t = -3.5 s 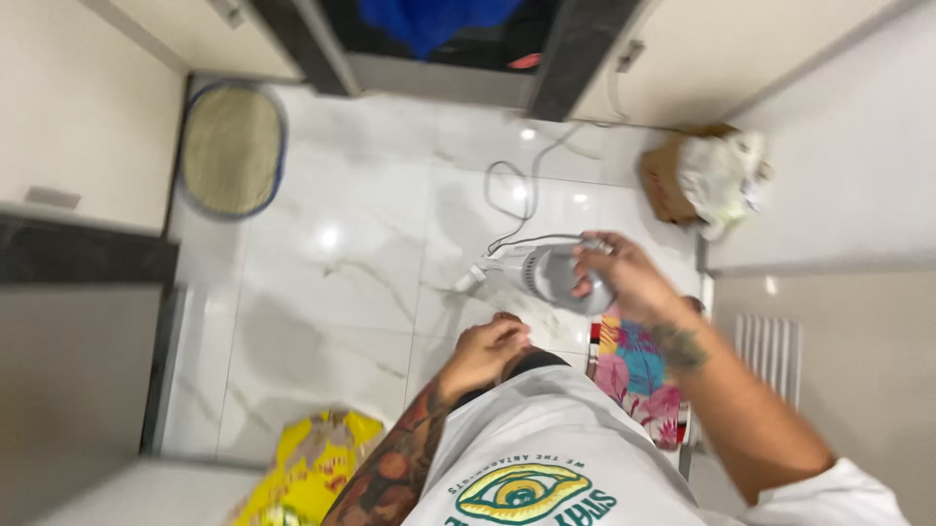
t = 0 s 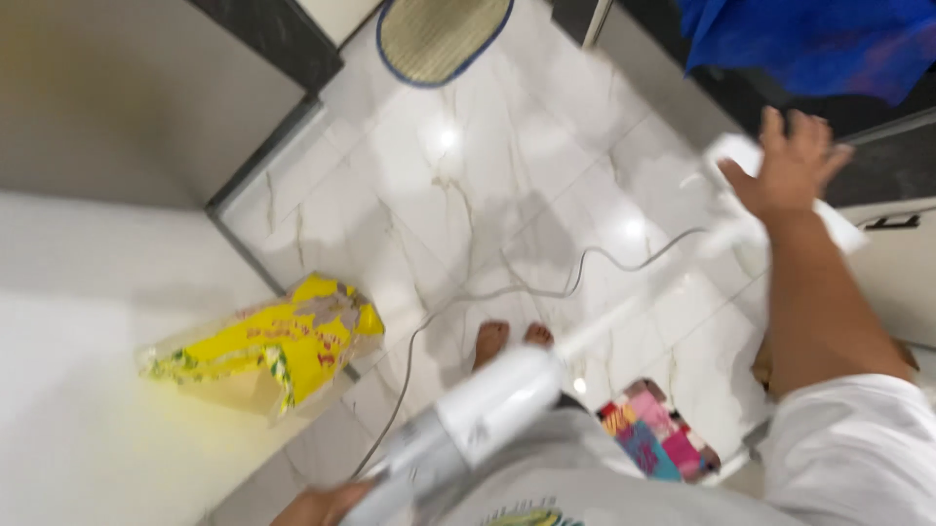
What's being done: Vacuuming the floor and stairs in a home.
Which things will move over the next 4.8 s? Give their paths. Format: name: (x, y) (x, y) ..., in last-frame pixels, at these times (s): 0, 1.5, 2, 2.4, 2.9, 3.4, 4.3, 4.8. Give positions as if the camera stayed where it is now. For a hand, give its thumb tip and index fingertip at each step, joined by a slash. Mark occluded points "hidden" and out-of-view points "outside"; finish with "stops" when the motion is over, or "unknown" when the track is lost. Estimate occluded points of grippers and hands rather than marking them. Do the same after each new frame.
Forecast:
white and grey stick vacuum: (505, 397) (458, 310) (456, 307) (455, 296) (435, 255) (365, 166) (326, 236) (303, 250)
grey power cord: (505, 292) (579, 318) (545, 313) (552, 314) (559, 283) (470, 222) (335, 168) (289, 183)
left hand: (379, 517)/(390, 468) (464, 337)/(481, 347) (452, 331)/(479, 356) (461, 334)/(478, 346) (457, 284)/(438, 275) (391, 180)/(398, 188) (351, 268)/(360, 280) (332, 265)/(345, 269)
right hand: (718, 164)/(772, 113) (599, 356)/(601, 350) (586, 356)/(592, 355) (589, 352)/(598, 350) (589, 319)/(597, 315) (524, 253)/(530, 253) (418, 195)/(432, 197) (387, 195)/(401, 197)

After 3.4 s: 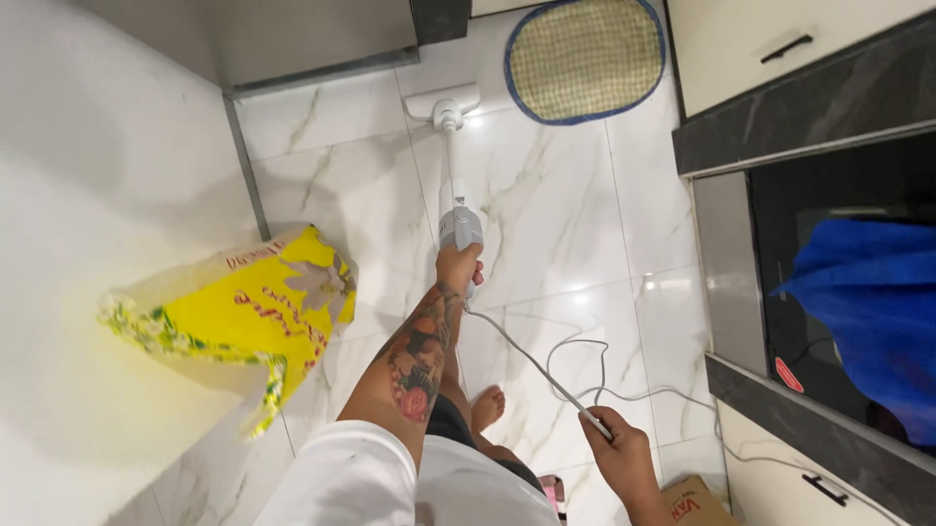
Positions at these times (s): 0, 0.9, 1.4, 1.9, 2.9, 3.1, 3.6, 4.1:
white and grey stick vacuum: (458, 212) (379, 257) (347, 259) (304, 226) (249, 190) (295, 225) (396, 266) (434, 204)
grey power cord: (585, 409) (496, 293) (443, 286) (449, 305) (390, 328) (427, 327) (493, 302) (562, 305)
left hand: (478, 244)/(475, 250) (391, 311)/(393, 326) (374, 298)/(383, 306) (331, 261)/(335, 267) (283, 244)/(268, 242) (322, 292)/(302, 280) (399, 347)/(386, 340) (430, 280)/(420, 266)
right hand: (585, 420)/(586, 416) (526, 317)/(533, 320) (499, 304)/(507, 307) (505, 322)/(506, 315) (431, 353)/(439, 354) (457, 353)/(461, 351) (501, 328)/(501, 327) (550, 328)/(548, 330)

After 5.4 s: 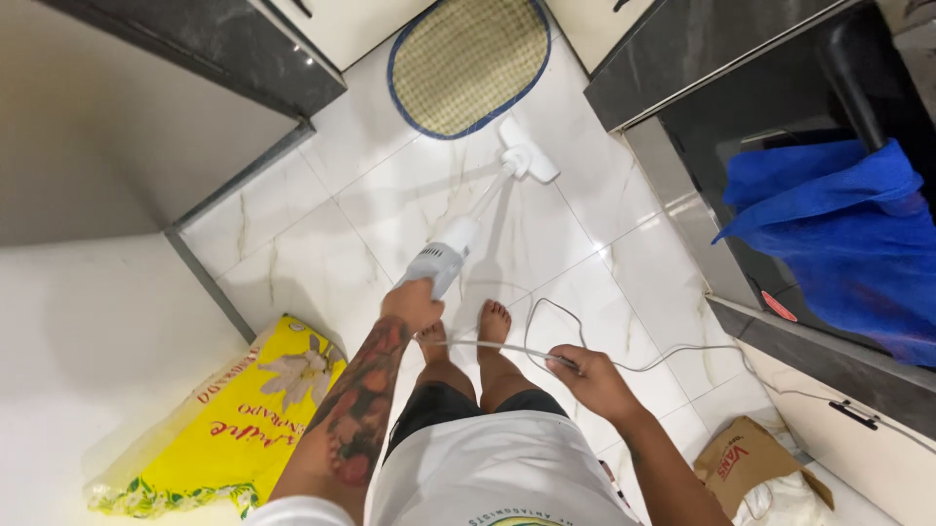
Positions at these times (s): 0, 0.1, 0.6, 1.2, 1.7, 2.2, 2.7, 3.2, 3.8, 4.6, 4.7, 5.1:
white and grey stick vacuum: (455, 241) (458, 234) (488, 122) (424, 115) (454, 82) (480, 64) (513, 2) (532, 9) (522, 119) (513, 140) (492, 167) (494, 208)
grey power cord: (556, 357) (550, 356) (559, 322) (507, 193) (501, 161) (546, 169) (634, 140) (650, 150) (617, 174) (582, 270) (563, 306) (513, 348)
left hand: (439, 300)/(431, 289) (437, 296)/(429, 286) (460, 160)/(452, 155) (390, 143)/(383, 153) (411, 131)/(406, 142) (454, 111)/(451, 126) (503, 52)/(511, 64) (525, 56)/(532, 68) (504, 171)/(502, 186) (472, 190)/(466, 191) (453, 209)/(449, 205) (453, 247)/(443, 249)
right hand: (549, 363)/(548, 362) (542, 362)/(541, 362) (550, 321)/(550, 320) (497, 192)/(497, 196) (487, 156)/(486, 168) (536, 165)/(537, 173) (619, 154)/(616, 158) (637, 159)/(628, 166) (616, 178)/(613, 179) (570, 270)/(570, 270) (552, 297)/(552, 300) (503, 347)/(503, 351)

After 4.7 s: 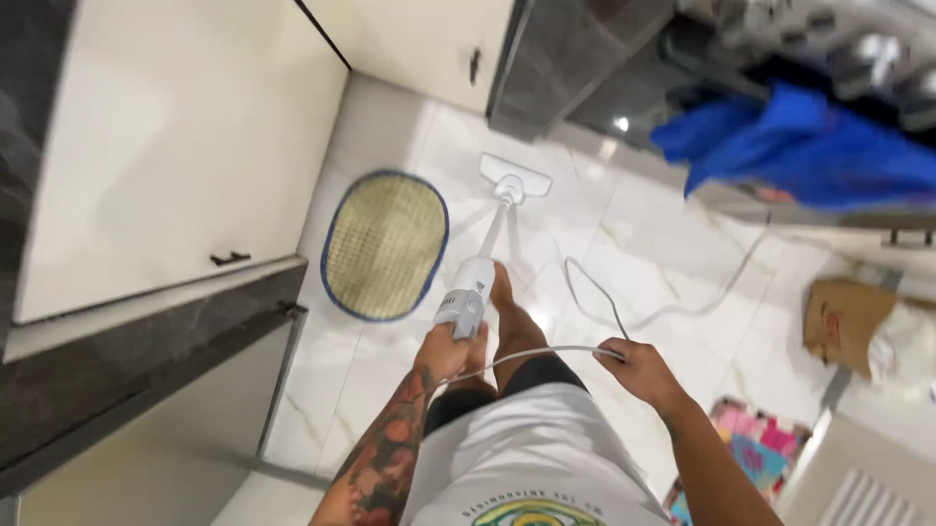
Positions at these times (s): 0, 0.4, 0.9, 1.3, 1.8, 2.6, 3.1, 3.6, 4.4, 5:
white and grey stick vacuum: (472, 279) (495, 304) (532, 312) (555, 404) (631, 313) (618, 421) (681, 334) (647, 412) (762, 349) (832, 318)
grey power cord: (607, 352) (592, 412) (676, 479) (752, 489) outside outside outside outside outside outside
left hand: (468, 338)/(461, 331) (488, 360)/(480, 363) (522, 365)/(511, 369) (544, 463)/(531, 460) (621, 354)/(607, 358) (610, 483)/(588, 471) (666, 381)/(649, 376) (627, 467)/(608, 463) (732, 390)/(711, 379) (787, 342)/(776, 326)
right hand: (594, 353)/(595, 350) (585, 420)/(586, 418) (671, 495)/(676, 492) (751, 483)/(755, 483) outside (858, 519)/(859, 516) outside outside/(821, 521) outside outside

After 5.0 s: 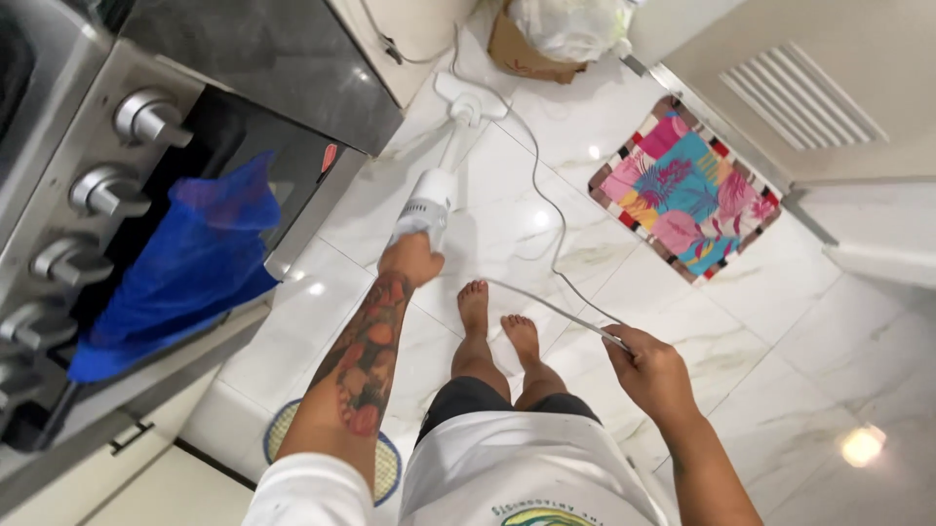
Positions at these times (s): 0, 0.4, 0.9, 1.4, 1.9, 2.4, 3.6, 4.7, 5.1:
white and grey stick vacuum: (431, 193) (442, 256) (413, 332) (487, 242) (473, 282) (498, 251) (492, 232) (528, 246) (637, 183)
grey power cord: (611, 336) (607, 328) (678, 323) (693, 420) (609, 368) (723, 419) (820, 417) (883, 402) outside
left hand: (435, 257)/(425, 251) (435, 320)/(424, 304) (395, 401)/(382, 390) (474, 293)/(468, 296) (458, 343)/(447, 344) (492, 301)/(483, 310) (493, 286)/(479, 289) (524, 303)/(508, 301) (640, 236)/(623, 243)
right hand: (607, 343)/(608, 331) (611, 335)/(611, 322) (670, 320)/(688, 305) (709, 487)/(691, 462) (616, 397)/(596, 357) (709, 463)/(703, 424) (791, 511)/(802, 498) (932, 498)/(924, 495) outside

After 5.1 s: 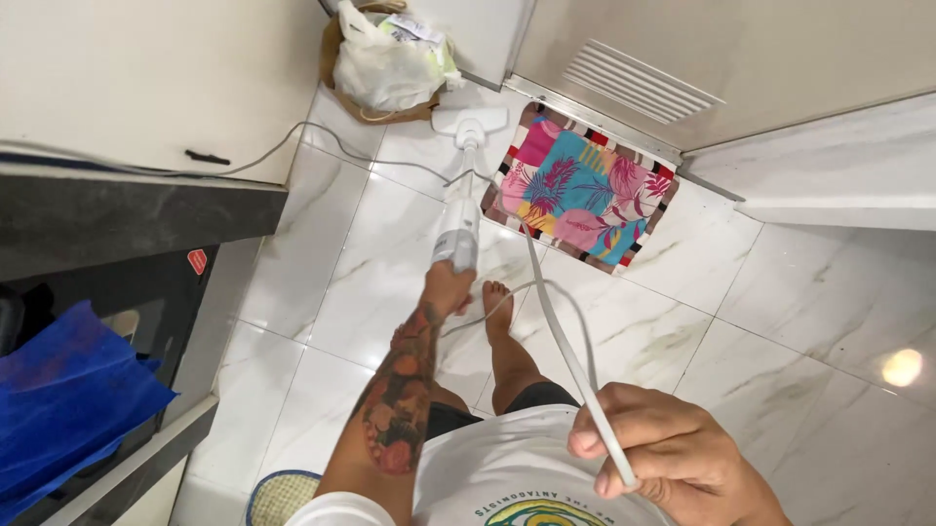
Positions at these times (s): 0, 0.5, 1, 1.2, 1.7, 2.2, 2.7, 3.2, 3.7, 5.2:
white and grey stick vacuum: (459, 222) (479, 265) (484, 236) (457, 279) (433, 405) (457, 492) (475, 358) (621, 428) (695, 492) (759, 417)
grey power cord: (585, 392) (621, 362) (594, 385) (551, 424) outside outside (789, 477) (810, 389) (856, 424) (752, 284)
left hand: (472, 272)/(466, 280) (491, 309)/(487, 319) (499, 274)/(491, 289) (468, 336)/(454, 340) (449, 469)/(442, 470) outside (516, 390)/(517, 399) (680, 466)/(672, 468) outside (854, 449)/(849, 451)
right hand: (623, 490)/(603, 484) (665, 440)/(647, 432) (647, 454)/(624, 451) (618, 485)/(594, 481) outside outside outside (817, 433)/(804, 423) (861, 450)/(843, 441) (776, 309)/(752, 307)

